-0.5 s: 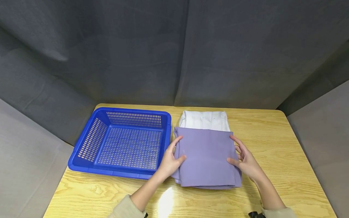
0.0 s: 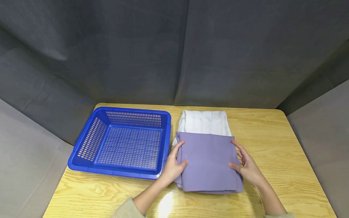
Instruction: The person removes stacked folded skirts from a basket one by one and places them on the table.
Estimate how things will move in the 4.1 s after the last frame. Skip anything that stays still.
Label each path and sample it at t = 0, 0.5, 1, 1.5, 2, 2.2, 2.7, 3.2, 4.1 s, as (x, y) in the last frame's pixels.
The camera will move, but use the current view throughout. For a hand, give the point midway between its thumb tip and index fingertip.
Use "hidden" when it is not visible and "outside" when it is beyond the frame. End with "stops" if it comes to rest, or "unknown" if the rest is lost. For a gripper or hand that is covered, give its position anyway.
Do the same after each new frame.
folded purple skirt: (208, 162) (209, 168) (209, 171) (211, 174) (210, 177) stops
left hand: (190, 150) (191, 155) (191, 159) (192, 162) (192, 164) stops
right hand: (233, 151) (233, 156) (233, 160) (235, 164) (234, 166) (235, 167) (234, 169) stops

